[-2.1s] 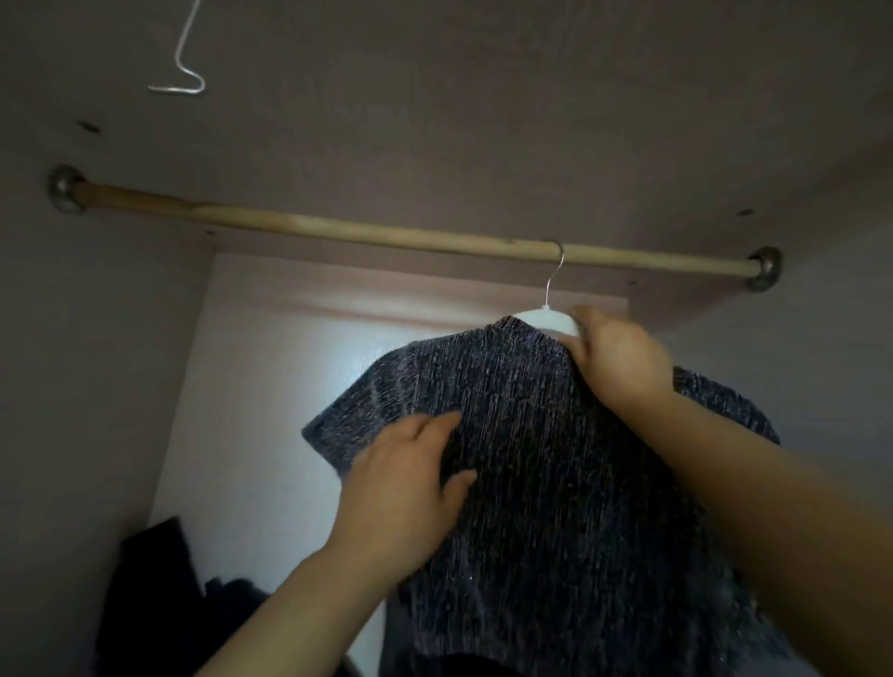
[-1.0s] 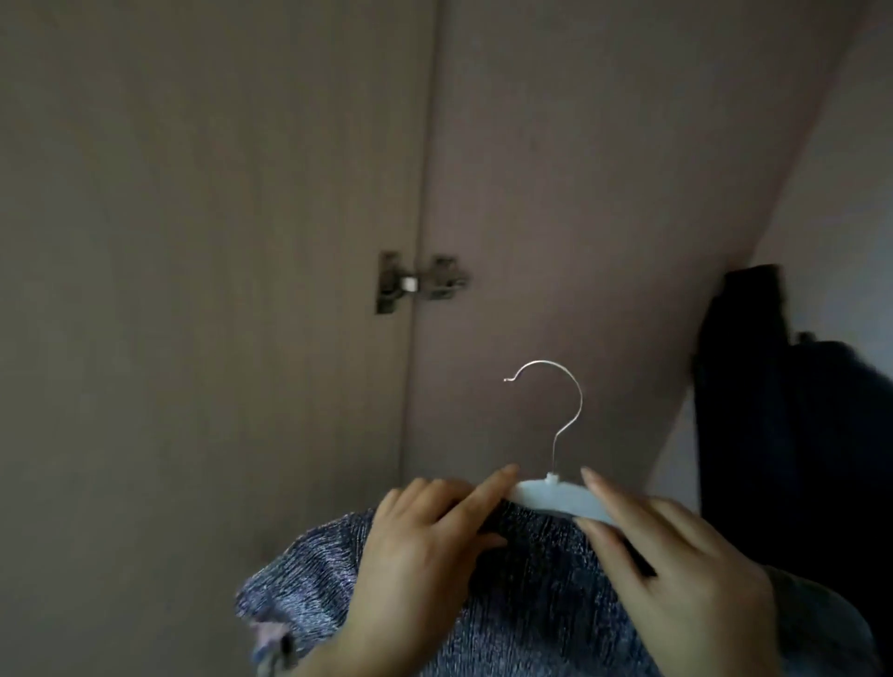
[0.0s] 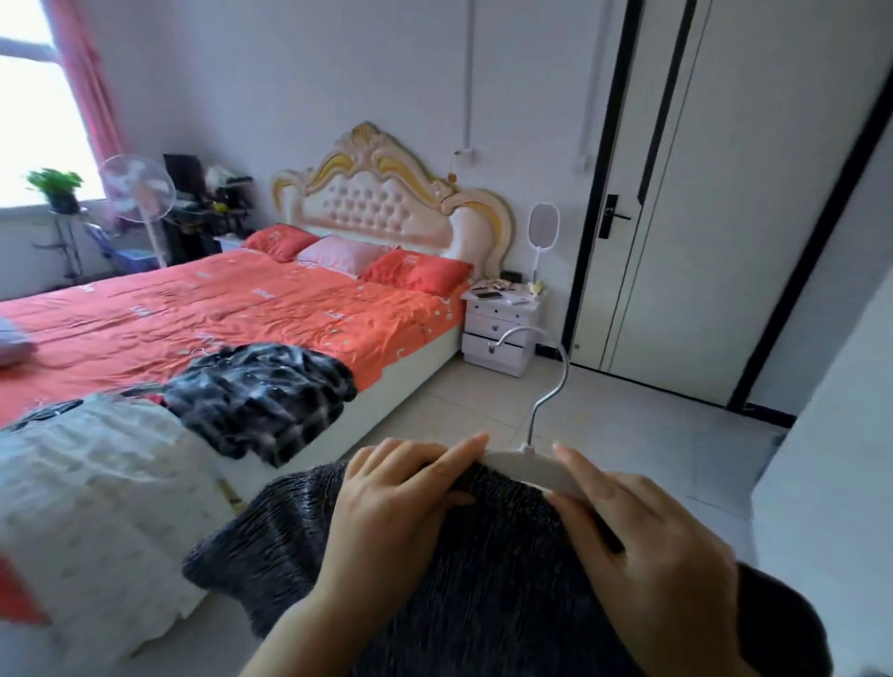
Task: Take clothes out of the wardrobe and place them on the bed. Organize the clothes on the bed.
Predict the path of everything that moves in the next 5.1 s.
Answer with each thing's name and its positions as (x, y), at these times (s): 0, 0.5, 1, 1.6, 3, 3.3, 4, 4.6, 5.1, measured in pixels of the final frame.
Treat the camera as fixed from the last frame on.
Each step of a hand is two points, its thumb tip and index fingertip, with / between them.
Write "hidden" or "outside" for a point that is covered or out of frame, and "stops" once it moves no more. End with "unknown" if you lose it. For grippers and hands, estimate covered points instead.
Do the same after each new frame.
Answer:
dark speckled top on hanger: (502, 600) (402, 370) (370, 293) (358, 256) (325, 273) (321, 297) stops
left hand: (471, 480)/(479, 423) (383, 339)/(382, 308) (358, 282)/(354, 263) (348, 253)/(345, 242) (312, 289)/(304, 280) (298, 309)/(289, 304) (304, 306)/(294, 307) (274, 283)/(263, 282) (221, 306)/(202, 303)
right hand: (552, 502)/(558, 448) (426, 331)/(425, 311) (385, 273)/(383, 260) (368, 248)/(366, 242) (318, 277)/(313, 279) (309, 304)/(301, 301) (315, 302)/(309, 303) (288, 284)/(278, 284) (241, 301)/(226, 300)

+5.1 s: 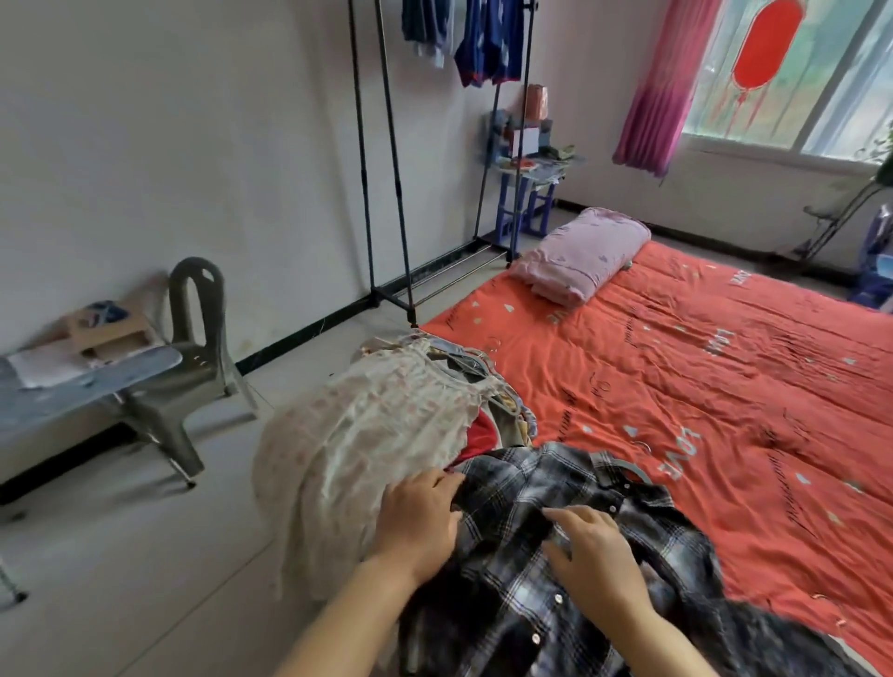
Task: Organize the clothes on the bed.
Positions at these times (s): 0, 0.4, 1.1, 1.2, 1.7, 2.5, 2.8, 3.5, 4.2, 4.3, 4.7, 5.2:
white floral sleeveless dress on hanger: (356, 454) (356, 454) (356, 454) (356, 454) (405, 447) (410, 378) (399, 359) (331, 534) hidden hidden hidden hidden
left hand: (465, 497)/(468, 455) (401, 420)/(408, 391) (419, 347)/(424, 334) (425, 352)/(431, 340) (440, 362)/(445, 355) (415, 289)/(422, 272) (396, 274)/(409, 252) (384, 403)/(420, 389) unknown
right hand: (542, 529)/(541, 491) (471, 442)/(473, 418) (458, 364)/(460, 355) (465, 363)/(468, 356) (484, 368)/(487, 363) (454, 299)/(460, 284) (438, 276)/(449, 261) (443, 532)/(494, 489) unknown

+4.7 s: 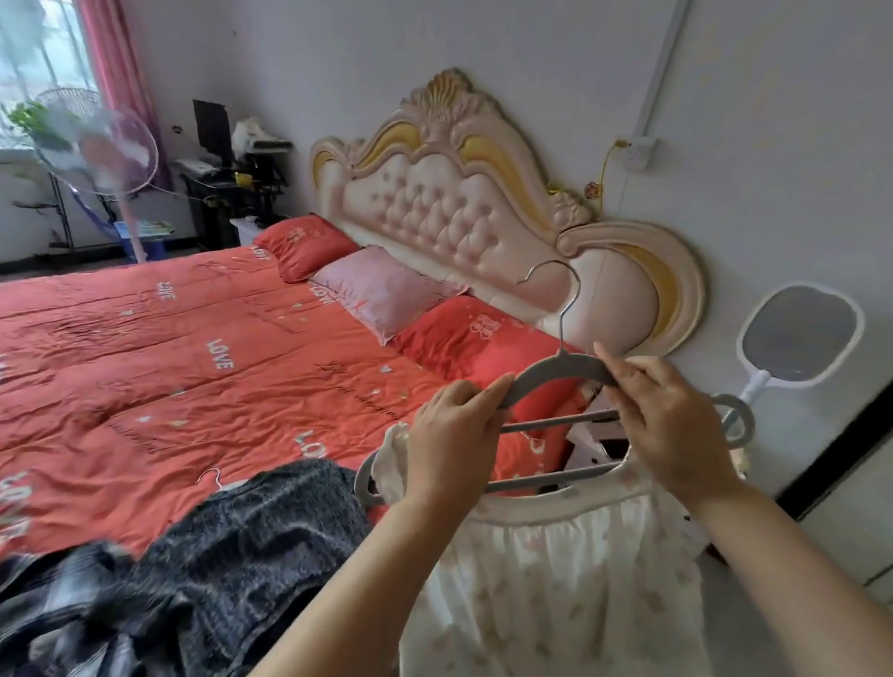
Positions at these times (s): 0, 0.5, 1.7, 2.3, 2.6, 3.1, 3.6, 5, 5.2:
white floral sleeveless dress on hanger: (551, 600) (475, 413) (412, 469) stops
left hand: (509, 405)/(512, 376) (447, 310)/(446, 293) (366, 396)/(354, 385) (335, 388)/(315, 378) (277, 453)/(237, 442) outside unknown
right hand: (610, 384)/(601, 342) (500, 288)/(494, 269) (397, 394)/(387, 384) (362, 384)/(348, 374) (316, 437)/(292, 422) outside outside outside outside

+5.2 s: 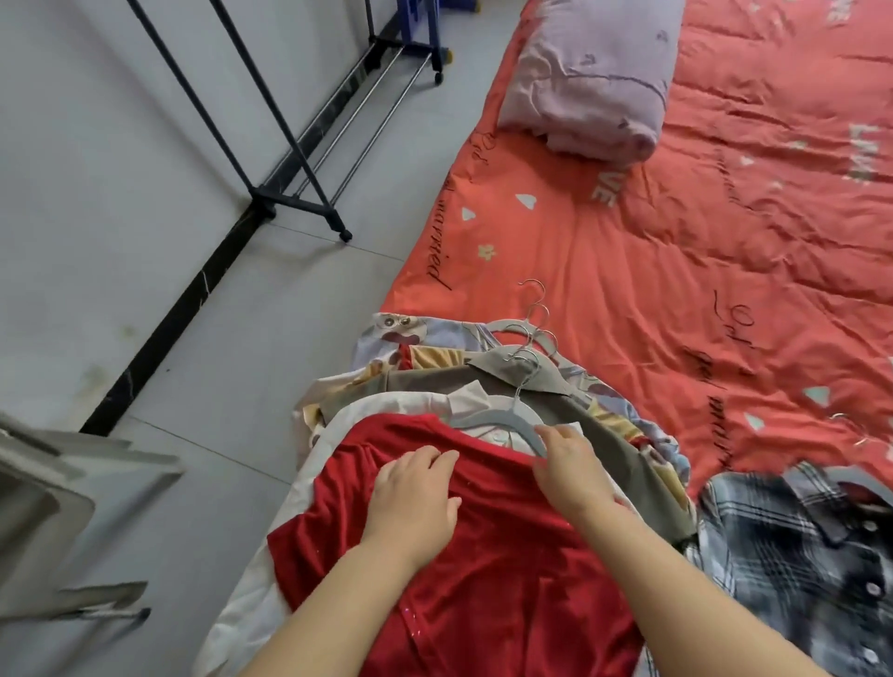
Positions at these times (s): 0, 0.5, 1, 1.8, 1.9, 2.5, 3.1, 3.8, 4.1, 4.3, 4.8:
red top on hanger: (481, 558) (477, 562) (452, 668) hidden hidden hidden hidden outside outside outside outside
left hand: (464, 482)/(461, 432) (482, 443)/(479, 403) (452, 541)/(477, 478) unknown
right hand: (539, 453)/(533, 430) (522, 447)/(524, 421) (521, 552)/(517, 514) unknown

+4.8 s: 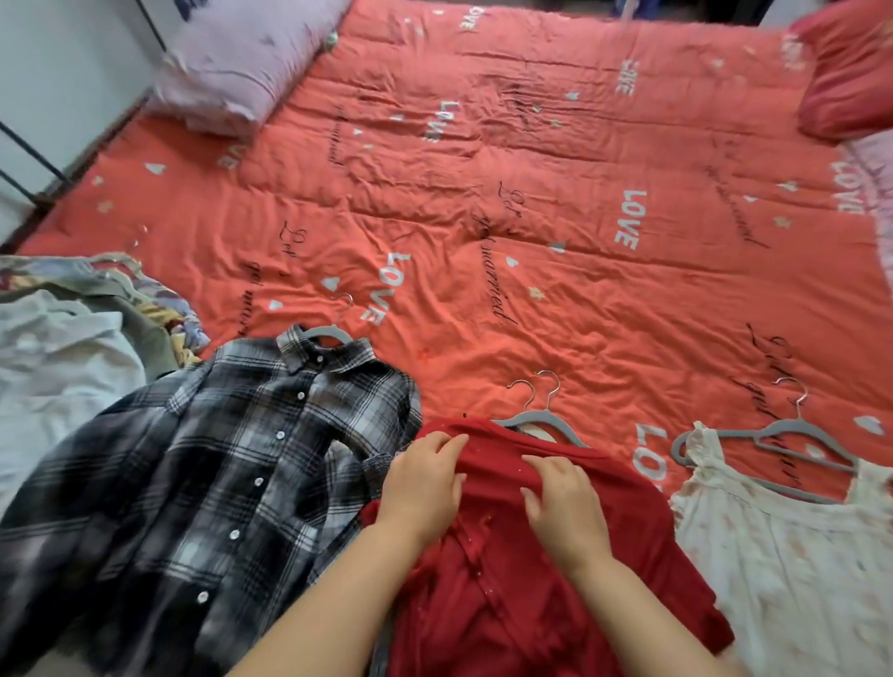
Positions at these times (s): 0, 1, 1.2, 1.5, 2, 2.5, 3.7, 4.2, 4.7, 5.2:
white collared shirt on hanger: (56, 384) (56, 384) (56, 384) (56, 384) (56, 384) (27, 420) outside outside hidden outside
left hand: (467, 467)/(467, 424) outside outside outside outside outside outside outside unknown
right hand: (523, 506)/(525, 466) outside outside outside outside (54, 307)/(73, 297) outside outside unknown

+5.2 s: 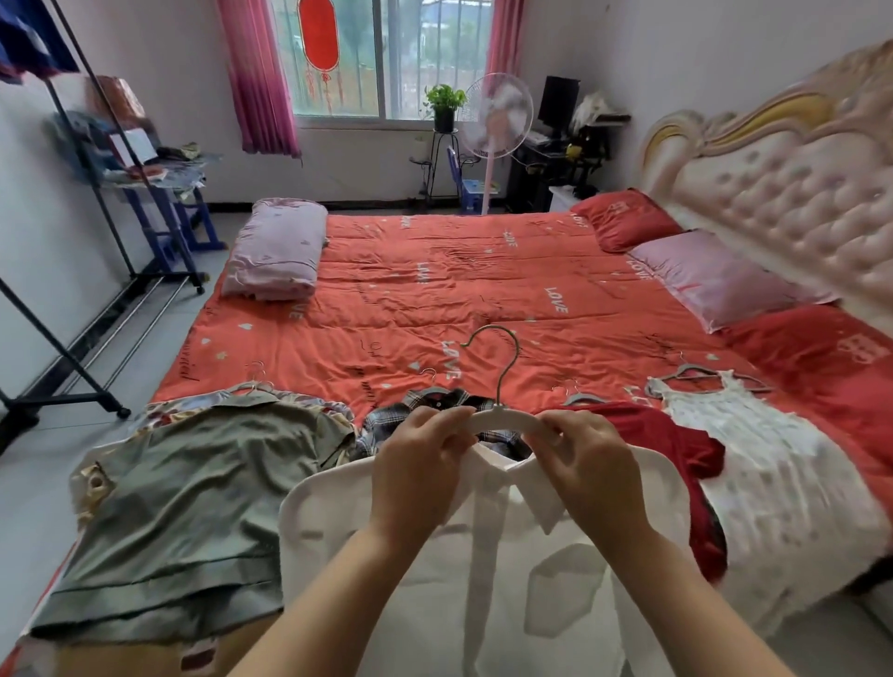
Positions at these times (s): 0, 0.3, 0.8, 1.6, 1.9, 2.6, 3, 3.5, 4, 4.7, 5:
white collared shirt on hanger: (488, 586) (479, 501) (466, 436) (451, 480) (609, 512) stops
olive green shirt on hanger: (188, 510) (188, 510) (188, 510) (188, 510) (188, 510) (188, 510) (188, 510) (236, 492) (232, 480) (205, 426) (277, 450)
left hand: (462, 434)/(471, 407) (459, 388)/(465, 371) (444, 333)/(449, 329) (432, 401)/(425, 391) (425, 401)/(420, 390) (271, 415)/(267, 404) (222, 435)/(220, 420) (228, 467)/(225, 452) (209, 460)/(205, 442) (175, 380)/(166, 329) (253, 398)/(258, 339)
right hand: (527, 435)/(536, 423) (511, 385)/(517, 380) (483, 340)/(486, 338) (454, 408)/(452, 396) (452, 408)/(450, 402) (315, 409)/(313, 403) (278, 415)/(281, 400) (276, 414)/(280, 408) (269, 409)/(270, 397) (248, 391)/(228, 344) (338, 414)/(323, 358)

